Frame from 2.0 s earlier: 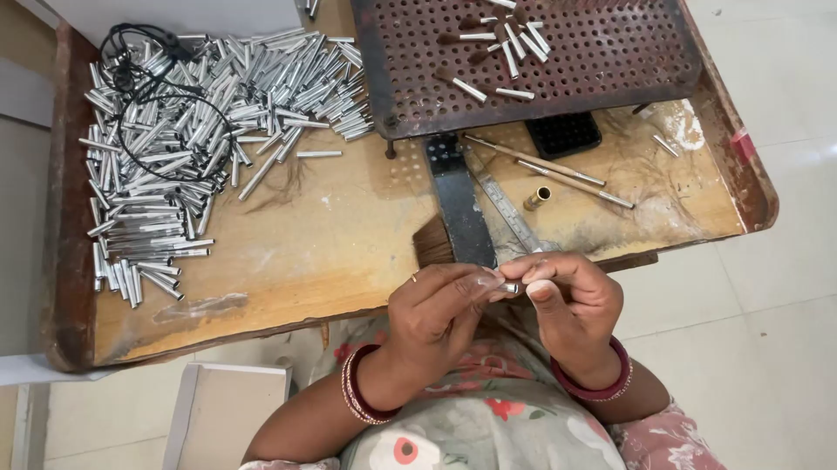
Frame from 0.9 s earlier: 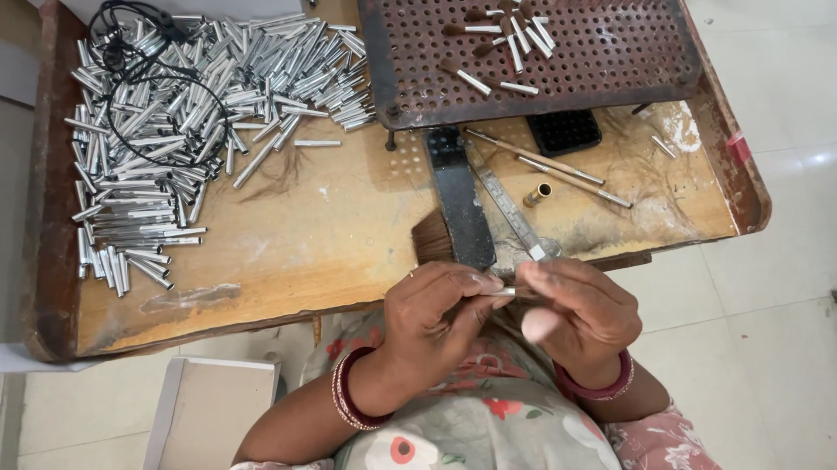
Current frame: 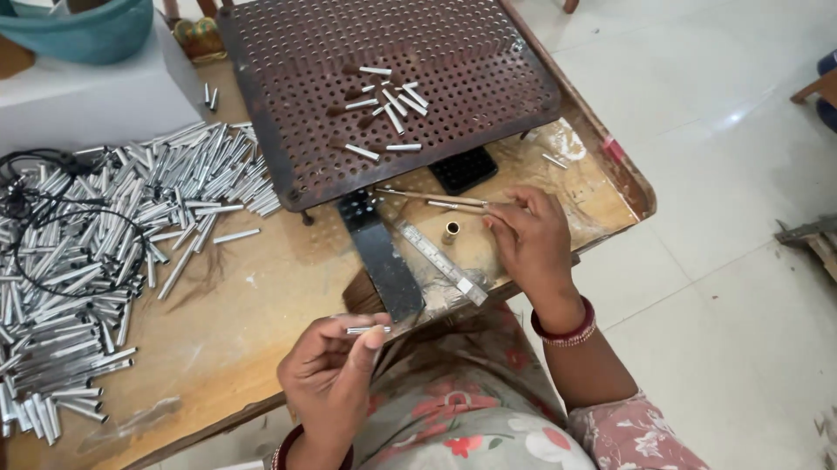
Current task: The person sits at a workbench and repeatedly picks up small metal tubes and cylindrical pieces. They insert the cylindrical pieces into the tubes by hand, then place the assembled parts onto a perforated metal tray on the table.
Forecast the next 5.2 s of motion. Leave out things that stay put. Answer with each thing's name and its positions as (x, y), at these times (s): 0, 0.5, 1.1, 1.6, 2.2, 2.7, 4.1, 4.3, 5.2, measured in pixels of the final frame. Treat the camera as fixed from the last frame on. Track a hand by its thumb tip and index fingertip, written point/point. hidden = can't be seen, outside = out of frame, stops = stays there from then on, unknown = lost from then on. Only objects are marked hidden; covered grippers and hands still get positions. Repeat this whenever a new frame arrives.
silver metal tube: (368, 329) (346, 304) (369, 311) (414, 349) (424, 369) (420, 365) (459, 222) hidden hidden
metal-tipped wooden rod: (481, 210) (467, 311) (441, 320) (463, 254) stops
left hand: (375, 336)/(369, 326) (339, 316)/(341, 304) (369, 318)/(370, 320) (425, 364)/(424, 349) (391, 349)/(403, 352) (425, 367)/(425, 365) (378, 342)/(372, 325) (352, 327)/(316, 281) (341, 360)/(314, 328)
right hand: (488, 219)/(491, 205) (478, 309)/(479, 298) (454, 321)/(458, 313) (433, 364)/(440, 339) (440, 371)/(453, 352) (438, 374)/(450, 362) (478, 232)/(480, 223) (426, 204)/(425, 180) (367, 331)/(373, 325)

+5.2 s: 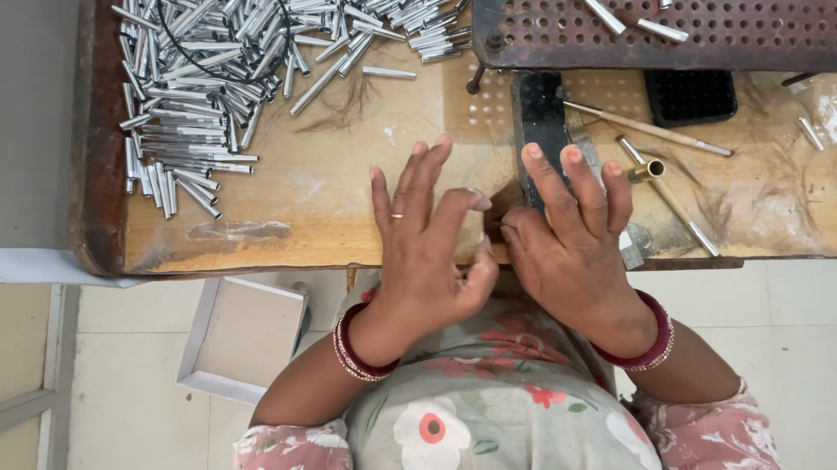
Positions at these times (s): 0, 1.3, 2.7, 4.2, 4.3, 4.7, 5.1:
brown bristle tuft: (497, 222) (575, 260) (653, 171) (660, 165) (657, 166) (645, 159) (654, 165)
left hand: (480, 241)/(472, 195) (570, 261)/(555, 268) (631, 179)/(678, 108) (483, 177)/(473, 166) (487, 175)/(477, 164) (488, 177)/(475, 168) (488, 186)/(477, 178)
right hand: (506, 223)/(515, 221) (590, 273)/(598, 258) (667, 168)/(672, 163) (624, 169)/(655, 156) (614, 176)/(644, 165) (610, 174)/(640, 169) (641, 162)/(660, 161)

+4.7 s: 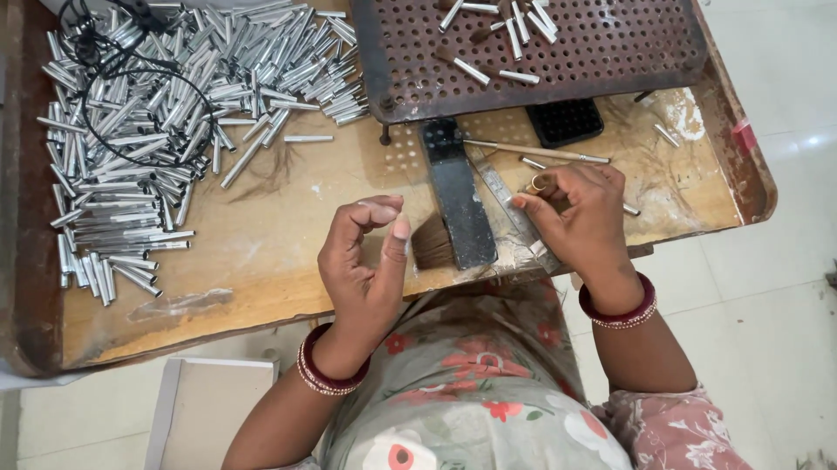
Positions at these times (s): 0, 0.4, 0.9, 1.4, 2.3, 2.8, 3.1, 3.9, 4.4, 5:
brown bristle tuft: (540, 183) (544, 187) (543, 241) (528, 260) hidden hidden hidden (497, 282) hidden hidden
silver metal tube: hidden hidden hidden hidden hidden (443, 287) (469, 313) (489, 282) (492, 292) (491, 291)
left hand: (403, 224)/(389, 218) (403, 231)/(392, 226) (520, 254)/(516, 231) (523, 265)/(519, 275) (309, 168)/(301, 154) (445, 289)/(446, 277) (464, 321)/(466, 308) (479, 286)/(473, 279) (476, 290)/(479, 281) (488, 299)/(478, 284)
right hand: (516, 200)/(539, 192) (533, 187)/(549, 183) (583, 242)/(569, 234) (528, 286)/(536, 251) (543, 269)/(549, 265) (524, 284)/(524, 274) (519, 288)/(525, 278) (514, 279)/(510, 270) (495, 315)/(506, 270) (529, 372)/(519, 260)

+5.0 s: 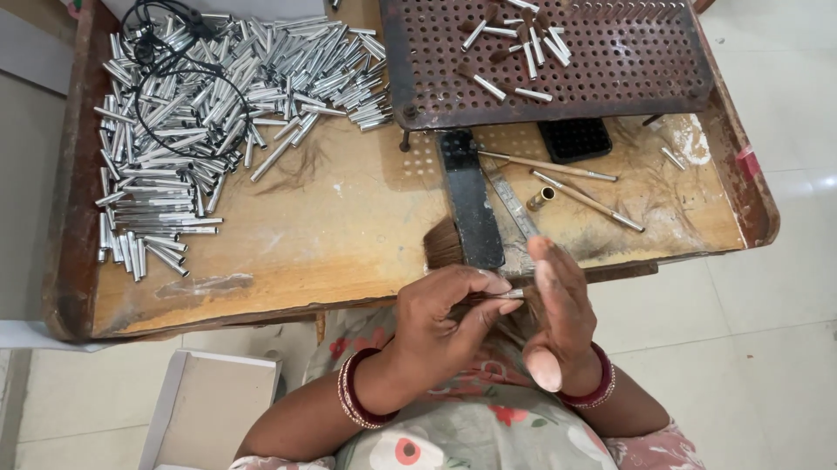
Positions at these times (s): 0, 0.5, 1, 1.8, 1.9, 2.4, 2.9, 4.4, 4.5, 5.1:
metal-tipped wooden rod: (588, 201) (588, 201) (588, 201) (544, 284) (537, 279) (556, 279) (572, 225) stops
brown bristle tuft: hidden hidden hidden hidden hidden (439, 245) (498, 287) (571, 286) (572, 274) (556, 260)
silver metal tube: (510, 294) (510, 300) (489, 256) (443, 238) (449, 241) (463, 255) (522, 302) (571, 306) (581, 291) (570, 277)
left hand: (507, 301)/(498, 286) (503, 309)/(508, 298) (471, 260)/(474, 246) (440, 243)/(445, 237) (445, 250)/(450, 241) (466, 263)/(464, 263) (513, 305)/(507, 288) (542, 341)/(538, 313) (541, 356)/(528, 328) (532, 345)/(516, 328)
right hand: (547, 375)/(540, 264) (525, 312)/(536, 281) (516, 269)/(524, 260) (540, 284)/(555, 279) (535, 279)/(551, 275) (556, 259)/(567, 256) (519, 314)/(531, 292) (566, 318)/(585, 309) (584, 302)/(592, 294) (579, 284)/(582, 273)

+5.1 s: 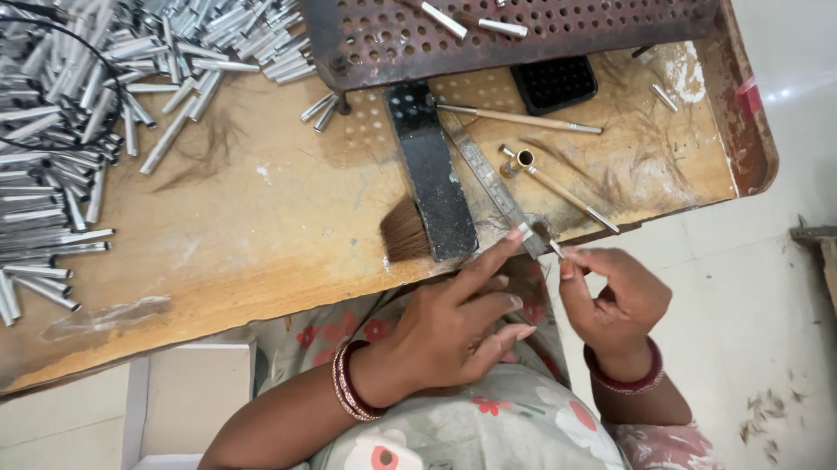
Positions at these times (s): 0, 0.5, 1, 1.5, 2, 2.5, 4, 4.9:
small brass cup: (518, 163) (518, 163) (518, 163) (518, 163) (518, 163) (518, 163) (518, 163) (556, 168)
silver metal tube: (557, 251) hidden hidden hidden hidden hidden outside outside
brown bristle tuft: hidden hidden hidden (395, 252) (444, 272) (491, 279) (559, 165) (600, 168)
left hand: (515, 332)/(497, 313) (414, 270)/(406, 220) (381, 252)/(330, 187) (407, 259)/(397, 236) (435, 260)/(420, 241) (488, 271)/(486, 274) (489, 208)/(484, 145) (370, 202)/(365, 202)
right hand: (566, 258)/(570, 247) (491, 229)/(497, 208) (436, 240)/(438, 222) (422, 233)/(431, 230) (492, 259)/(502, 242) (494, 277)/(508, 255) (574, 166)/(618, 125) (521, 173)/(548, 156)

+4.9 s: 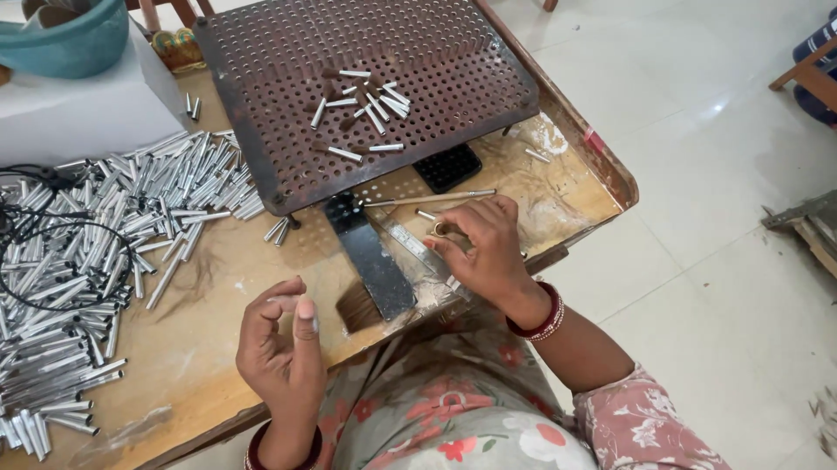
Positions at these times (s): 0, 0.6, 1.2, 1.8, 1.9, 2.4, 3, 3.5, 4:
small brass cup: (441, 232) (430, 228) (411, 245) stops
brown bristle tuft: (443, 228) (427, 226) (413, 230) (381, 317) (373, 325) (390, 333) (429, 308) (398, 337) (397, 339)
silver metal tube: (275, 230) (275, 230) (275, 230) (275, 230) (275, 230) (275, 230) (362, 285) (451, 340) (417, 332)
left hand: (305, 300)/(303, 301) (307, 301)/(293, 296) (344, 310)/(324, 301) (415, 304)/(415, 304) (413, 309)/(415, 313) (410, 300)/(409, 299) (255, 255)/(251, 238) (449, 349)/(449, 341) (406, 337)/(399, 325)
right hand: (425, 243)/(441, 224) (422, 242)/(435, 219) (421, 234)/(433, 230) (451, 292)/(447, 288) (459, 303)/(443, 282) (442, 304)/(451, 294) (459, 287)/(469, 274) (459, 308)/(462, 297) (454, 318)/(454, 310)

